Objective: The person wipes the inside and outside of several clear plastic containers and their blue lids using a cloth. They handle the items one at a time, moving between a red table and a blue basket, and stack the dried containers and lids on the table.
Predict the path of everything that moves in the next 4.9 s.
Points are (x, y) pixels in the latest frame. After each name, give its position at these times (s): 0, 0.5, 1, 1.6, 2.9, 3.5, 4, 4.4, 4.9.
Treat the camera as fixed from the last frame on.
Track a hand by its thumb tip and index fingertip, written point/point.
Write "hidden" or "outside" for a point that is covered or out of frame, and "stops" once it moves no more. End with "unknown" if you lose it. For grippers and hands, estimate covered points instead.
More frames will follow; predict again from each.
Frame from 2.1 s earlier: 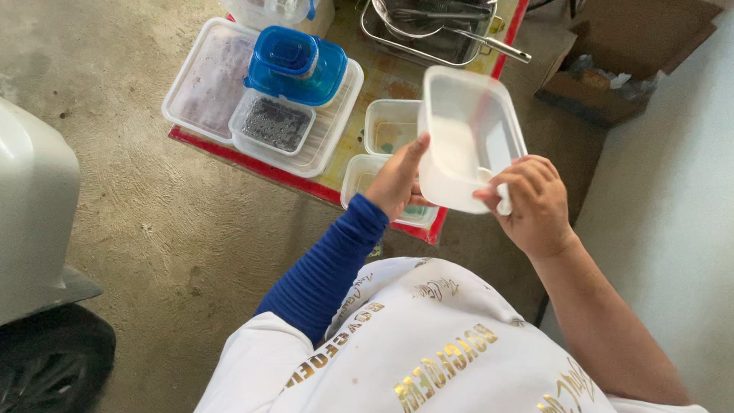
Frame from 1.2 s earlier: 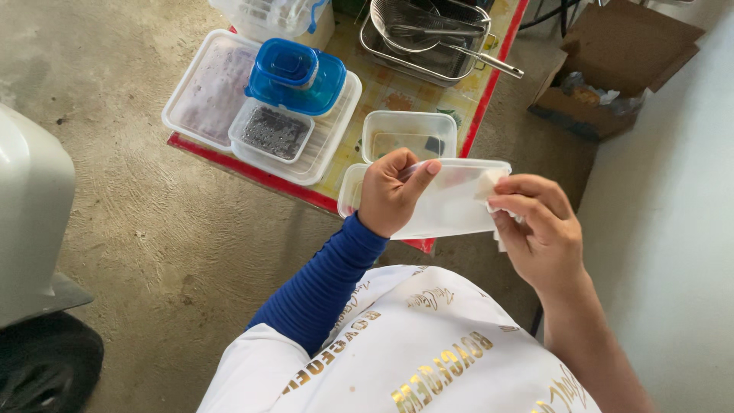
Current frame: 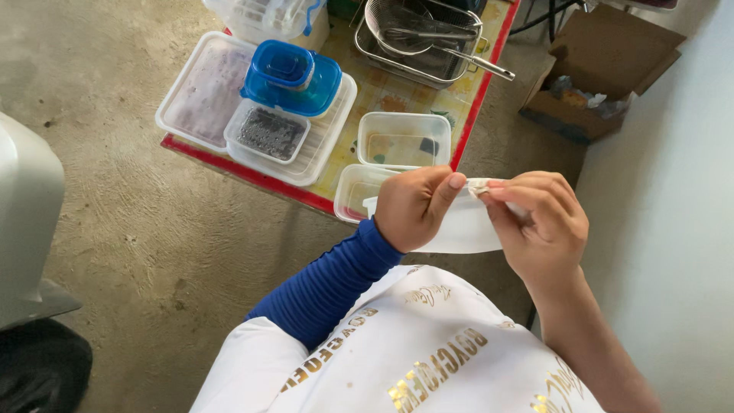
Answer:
clear plastic container: (459, 220) (454, 227) (464, 218) (494, 200) (461, 234) (466, 247) (444, 182) (432, 137) (423, 157)
crumpled white wiping cloth: (482, 188) (470, 195) (540, 198) (491, 236) (492, 227) (542, 221) (528, 175) (570, 164) (441, 104)
left hand: (463, 178)/(447, 197) (463, 183)/(450, 201) (424, 172)/(415, 203) (488, 217)/(463, 208) (472, 203)/(455, 217) (348, 171)/(386, 221) (322, 140)/(385, 135) (377, 149)/(348, 119) (370, 144)/(386, 168)
right hand: (483, 196)/(497, 194) (465, 209)/(475, 207) (521, 191)/(534, 191) (462, 228)/(483, 221) (469, 223)/(493, 222) (547, 216)/(561, 215) (538, 182)/(539, 177) (578, 163)/(587, 151) (431, 192)/(443, 119)

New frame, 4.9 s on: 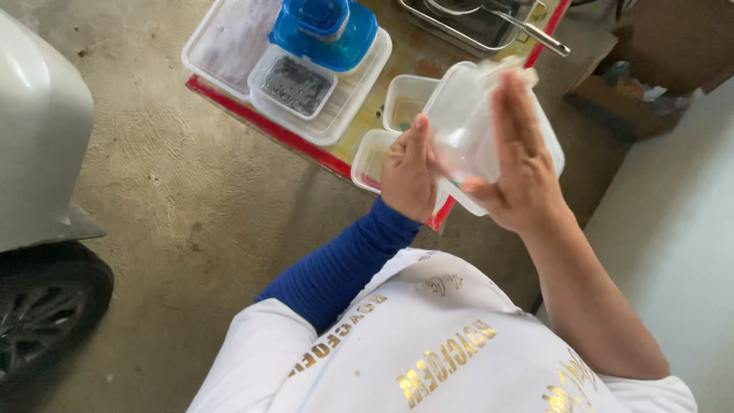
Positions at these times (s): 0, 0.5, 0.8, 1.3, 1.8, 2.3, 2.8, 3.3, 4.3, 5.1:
clear plastic container: (482, 135) (420, 116) (364, 153) (406, 147) (450, 105) (430, 102) stops
clear plastic container with green label: (411, 103) (411, 103) (411, 103) (470, 93) (665, 184) (624, 59) (546, 75) (626, 118) (655, 116) (581, 77)
crumpled white wiping cloth: (507, 76) (436, 202) (484, 186) (509, 164) (628, 296) (595, 224) (605, 206) (612, 165) hidden (517, 177)
left hand: (415, 115)/(429, 144) (412, 151)/(396, 168) (396, 186)/(365, 197) (430, 201)/(409, 199) (488, 148)/(476, 144) (505, 130)/(503, 109) (429, 119)/(440, 100) (489, 158)/(468, 95) (501, 167)/(476, 104) (502, 169)/(478, 117)
right hand: (478, 176)/(505, 95) (447, 191)/(435, 186) (486, 162)/(485, 168) (518, 142)/(518, 147) (653, 283)/(658, 290) (611, 206)/(612, 210) (609, 217)/(625, 183) (594, 183)/(617, 173) (453, 219)/(471, 172) (494, 177)/(513, 171)

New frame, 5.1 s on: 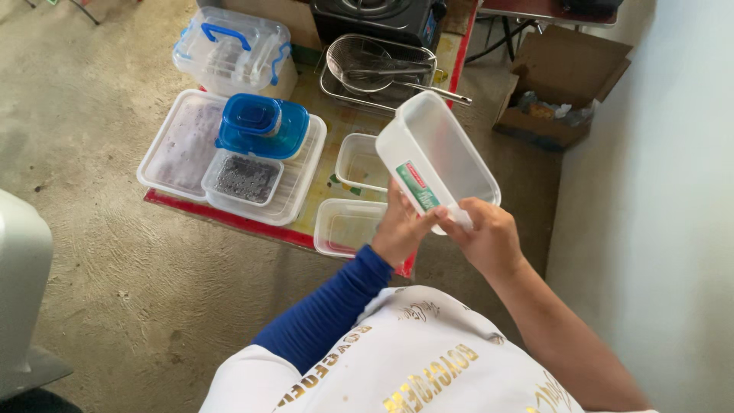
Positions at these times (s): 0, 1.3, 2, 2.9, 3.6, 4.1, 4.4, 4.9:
clear plastic container with green label: (438, 161) (454, 174) (445, 171) (478, 175) (462, 169) (473, 171) (494, 172) (474, 188)
crumpled white wiping cloth: (461, 216) (451, 217) hidden (507, 208) (456, 194) (440, 215) (399, 156) (457, 160)
left hand: (444, 212)/(415, 169) (426, 200)/(411, 170) (384, 185)/(378, 172) (380, 184)/(382, 174) (446, 224)/(438, 197) (437, 231)/(444, 215) (378, 189)/(387, 152) (446, 187)/(448, 162)
right hand: (442, 219)/(457, 211) (428, 220)/(447, 220) (455, 240)/(453, 230) (524, 196)/(514, 199) (479, 194)/(464, 179) (493, 202)/(491, 167) (510, 235)/(502, 204) (492, 254)/(487, 243)

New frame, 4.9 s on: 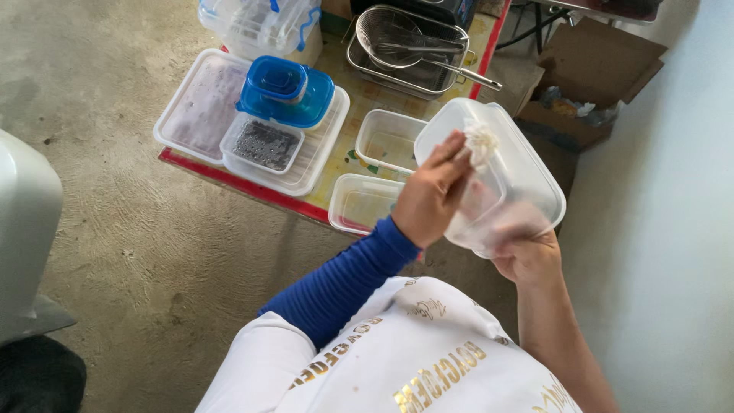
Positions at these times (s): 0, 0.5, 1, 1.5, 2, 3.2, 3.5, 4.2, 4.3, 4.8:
clear plastic container with green label: (493, 178) (500, 173) (494, 169) (487, 183) (499, 192) (473, 204) (481, 197) (507, 186) (512, 179) (538, 198)
crumpled white wiping cloth: (479, 147) (492, 182) (495, 151) (471, 135) (454, 169) (487, 117) (499, 158) (480, 150) (526, 188) (502, 126)
left hand: (466, 173)/(470, 148) (476, 212)/(485, 181) (478, 176)/(490, 155) (455, 161)/(474, 138) (450, 158)/(460, 148) (474, 129)/(482, 124) (480, 177)/(494, 169) (461, 181)/(487, 153) (489, 212)/(528, 185) (469, 156)/(499, 136)
right hand: (504, 246)/(501, 234) (510, 240)/(504, 212) (499, 251)/(474, 227) (491, 265)/(460, 241) (513, 270)/(485, 245) (493, 293)/(458, 277) (503, 275)/(468, 252) (532, 267)/(518, 253) (541, 254)/(546, 221) (570, 274)/(597, 226)

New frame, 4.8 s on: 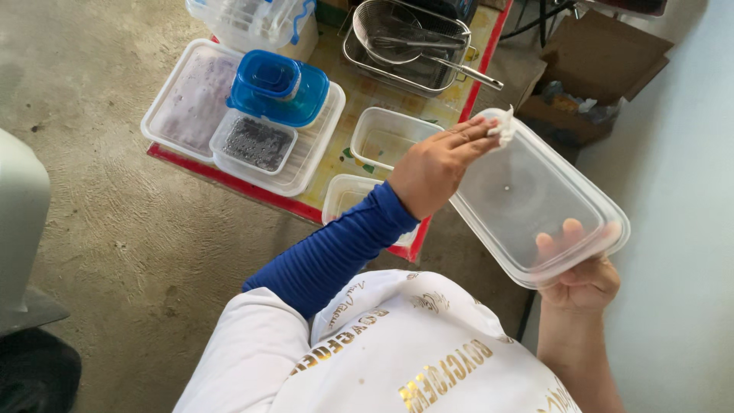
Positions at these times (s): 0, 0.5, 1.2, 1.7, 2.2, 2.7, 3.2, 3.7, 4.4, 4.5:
clear plastic container with green label: (537, 200) (522, 198) (505, 187) (523, 187) (522, 164) (532, 135) (571, 169) (552, 227) (598, 251) (601, 263)
crumpled white wiping cloth: (502, 127) (483, 165) (544, 224) (449, 118) (465, 177) (475, 209) (547, 177) (532, 149) (519, 158) (544, 141)
left hand: (468, 157)/(499, 137) (448, 191)/(480, 172) (497, 245)/(530, 228) (435, 147)/(443, 125) (461, 179)/(465, 165) (472, 210)/(480, 199) (503, 193)/(527, 168) (513, 149)/(526, 145) (517, 154)/(516, 153) (537, 140)/(535, 133)
right hand: (567, 277)/(596, 231) (563, 262)/(582, 204) (557, 250)/(545, 202) (569, 248)/(569, 194) (516, 224)/(564, 175) (508, 204)/(524, 168) (561, 253)/(570, 238) (559, 310)/(541, 300) (586, 290)/(562, 266) (586, 298)/(563, 272)

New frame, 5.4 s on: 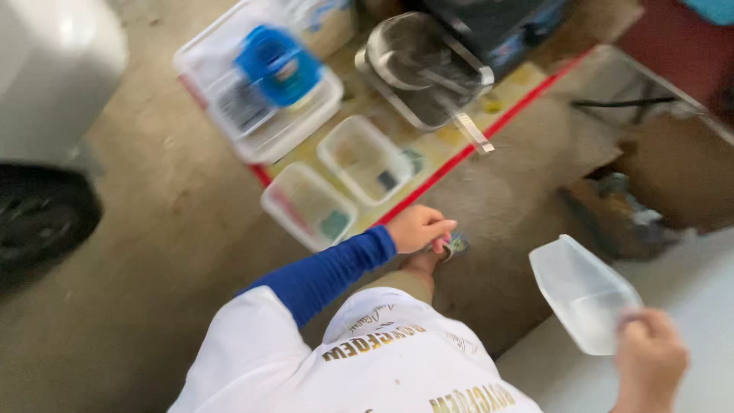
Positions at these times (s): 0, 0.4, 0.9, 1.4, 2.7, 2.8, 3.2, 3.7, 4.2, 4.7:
clear plastic container with green label: (583, 294) (571, 277) (284, 228) (158, 154) (205, 232) (208, 251) (247, 374) outside outside outside
left hand: (451, 227)/(443, 240) (291, 286)/(293, 288) (191, 284)/(198, 286) (77, 224)/(104, 219) (195, 109)/(242, 159) (207, 161)/(255, 200) (268, 329)/(288, 362) (368, 368)/(358, 364) outside outside
right hand: (628, 327)/(620, 321) (502, 223)/(493, 220) (266, 163)/(277, 167) (160, 105)/(170, 120) (242, 270)/(227, 259) (239, 316)/(226, 303) outside outside outside outside

